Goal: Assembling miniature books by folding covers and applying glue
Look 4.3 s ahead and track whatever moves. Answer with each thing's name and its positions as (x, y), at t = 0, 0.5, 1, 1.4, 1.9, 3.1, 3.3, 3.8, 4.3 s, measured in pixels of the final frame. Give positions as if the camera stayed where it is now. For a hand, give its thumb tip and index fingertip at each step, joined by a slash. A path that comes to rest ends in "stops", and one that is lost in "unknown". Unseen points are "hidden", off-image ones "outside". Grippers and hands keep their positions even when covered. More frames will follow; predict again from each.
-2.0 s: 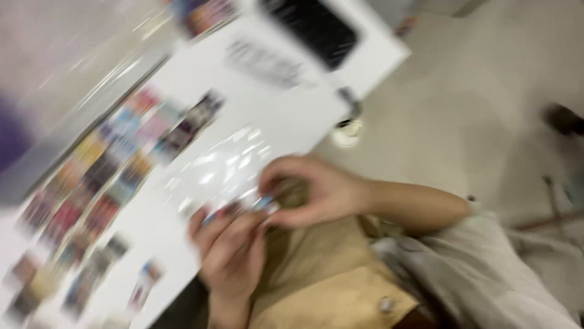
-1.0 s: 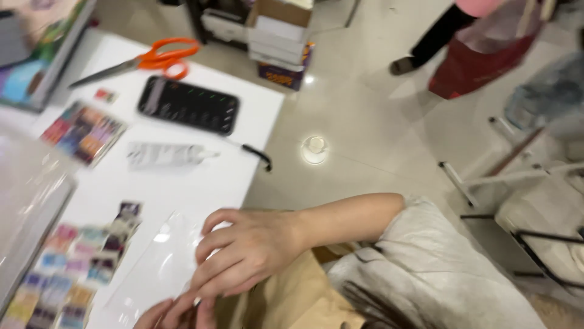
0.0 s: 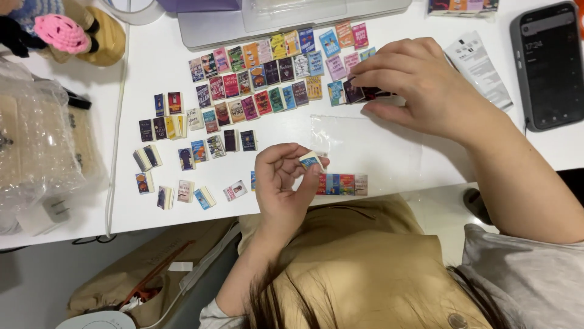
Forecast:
light blue miniature book with white lettering: (312, 163) (317, 161) (317, 161) (316, 158) (319, 157) (352, 190) (322, 174) (328, 178) hidden
dark purple miniature book: (353, 90) (357, 90) (429, 38) (416, 49) (356, 91) (348, 91) stops
left hand: (315, 169)/(296, 152) (322, 172)/(304, 153) (322, 172)/(301, 153) (319, 170)/(301, 149) (318, 166)/(298, 146) (363, 196)/(349, 161) (330, 181)/(319, 159) (340, 190)/(325, 169) (265, 227)/(253, 224)
right hand: (365, 109)/(355, 83) (366, 101)/(358, 78) (424, 49)/(441, 17) (410, 59)/(420, 36) (359, 104)/(359, 89) (363, 196)/(358, 187) (372, 177)/(365, 159) (356, 171)/(349, 154) (335, 159)/(322, 145)

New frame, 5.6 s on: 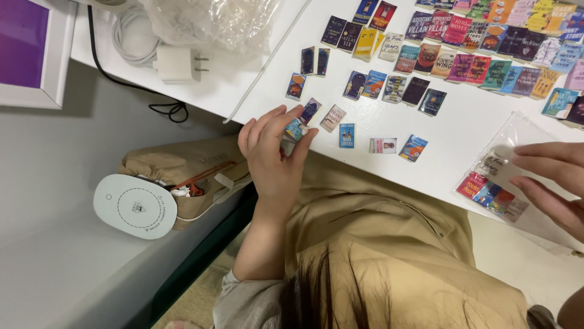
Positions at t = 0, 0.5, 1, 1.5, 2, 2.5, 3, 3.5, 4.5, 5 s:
light blue miniature book with white lettering: (296, 130) (300, 150) (414, 187) (508, 202) (517, 217) (515, 211) (522, 214) (532, 214) (421, 199) (456, 205)
navy miniature book with arch design: (309, 111) (323, 131) (455, 207) (546, 225) (558, 238) (554, 235) (563, 233) (574, 228) (451, 214) (480, 230)
left hand: (312, 129)/(299, 112) (322, 146)/(300, 143) (432, 206)/(411, 181) (514, 215)/(514, 195) (528, 230)/(530, 210) (521, 241)/(522, 198) (532, 241)/(528, 200) (552, 242)/(540, 201) (436, 220)/(422, 187) (476, 229)/(461, 193)
right hand: (520, 183)/(515, 154) (510, 192)/(512, 169) (441, 220)/(477, 196) (533, 225)/(569, 213) (549, 245)/(569, 224) (537, 251)/(573, 226) (560, 246)/(571, 223) (557, 232)/(569, 211) (440, 229)/(463, 215) (478, 241)/(495, 226)

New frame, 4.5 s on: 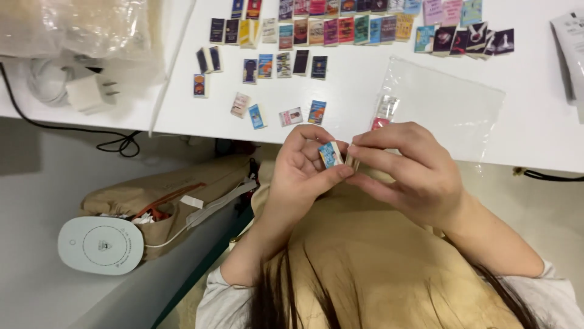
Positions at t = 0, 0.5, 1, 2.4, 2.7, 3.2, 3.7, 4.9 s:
light blue miniature book with white lettering: (330, 154) (357, 149) (371, 141) (369, 146) (315, 138) (206, 115) (189, 121) (183, 123)
navy miniature book with arch design: (352, 157) (377, 164) (392, 153) (386, 153) (331, 134) (217, 103) stops
left hand: (348, 169)/(329, 144) (378, 165)/(358, 138) (390, 154)/(373, 132) (394, 160)/(370, 137) (345, 150)/(322, 123) (224, 111)/(203, 100) (210, 118)/(189, 107) (203, 119)/(181, 108)
right hand: (348, 174)/(356, 154) (381, 175)/(384, 155) (402, 165)/(403, 151) (391, 168)/(395, 135) (361, 180)/(363, 129) (272, 136)/(262, 113) (260, 129)/(256, 115) (294, 131)/(286, 111)

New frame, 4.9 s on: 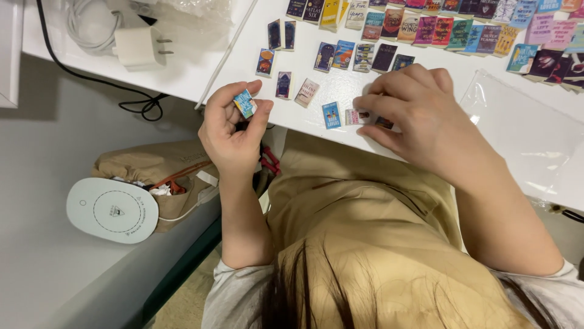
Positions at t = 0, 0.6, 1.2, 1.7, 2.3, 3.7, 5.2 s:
light blue miniature book with white lettering: (245, 103) (246, 106) (246, 101) (237, 101) (229, 100) (237, 108) hidden
white and pink miniature book: (358, 116) (358, 116) (358, 116) (362, 114) (371, 120) (410, 120) (366, 115)
left hand: (266, 102)/(246, 86) (266, 104)/(242, 88) (255, 99)/(231, 89) (255, 100)/(230, 87) (247, 101)/(225, 87) (249, 104)/(231, 97) (329, 122)/(331, 110)
right hand: (360, 133)/(357, 110) (405, 122)/(393, 93) (452, 69)/(447, 56) (371, 122)/(370, 106) (368, 121)/(368, 117) (419, 122)/(419, 100) (375, 124)/(371, 116)

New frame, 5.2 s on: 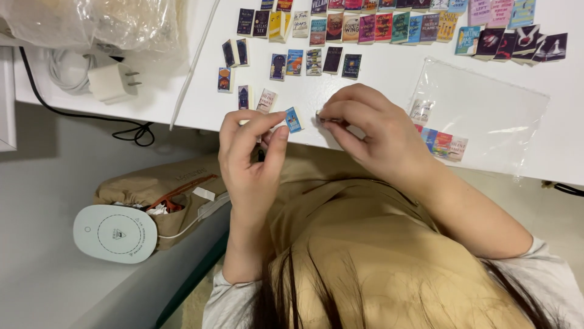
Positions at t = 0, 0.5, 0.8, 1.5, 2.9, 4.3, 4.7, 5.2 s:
light blue miniature book with white lettering: hidden (293, 112) (313, 105) (229, 131) (228, 112) stops
sky blue miniature book: (293, 120) (293, 120) (293, 120) (293, 120) (334, 140) (375, 174) (370, 165) (369, 170)
white and pink miniature book: (321, 116) (329, 106) stops
blue and orange miniature book: hidden (351, 115) (361, 130) hidden (354, 112) stops
left hand: (283, 127)/(281, 116) (315, 118)/(317, 101) (327, 114)/(328, 90) (253, 136)/(253, 108) (339, 150)/(316, 127) (369, 167)/(368, 162) (363, 164)/(364, 147) (358, 169)/(363, 167)
right hand: (327, 124)/(322, 116) (355, 128)/(354, 112) (374, 138)/(368, 122) (319, 137)/(308, 113) (341, 150)/(341, 134) (378, 181)/(372, 161) (374, 175)/(376, 155) (393, 169)/(379, 168)

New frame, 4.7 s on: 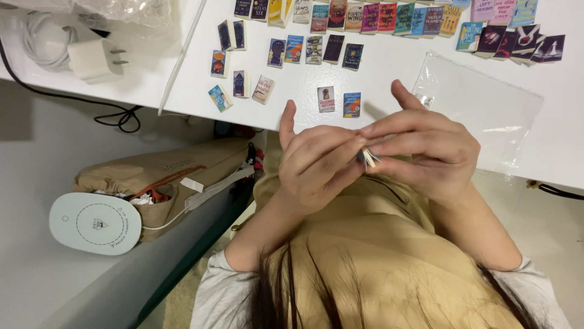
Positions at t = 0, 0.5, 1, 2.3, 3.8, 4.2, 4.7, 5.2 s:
sky blue miniature book: (368, 157) (366, 162) (370, 171) (469, 149) outside outside outside outside
left hand: (360, 156)/(362, 139) (355, 161)/(360, 159) (359, 163)/(364, 168) (449, 150)/(457, 147) outside outside (567, 115)/(575, 97) (550, 138)/(564, 130)
right hand: (370, 167)/(374, 147) (390, 162)/(376, 161) (386, 163)/(380, 166) (578, 100)/outside outside outside outside outside

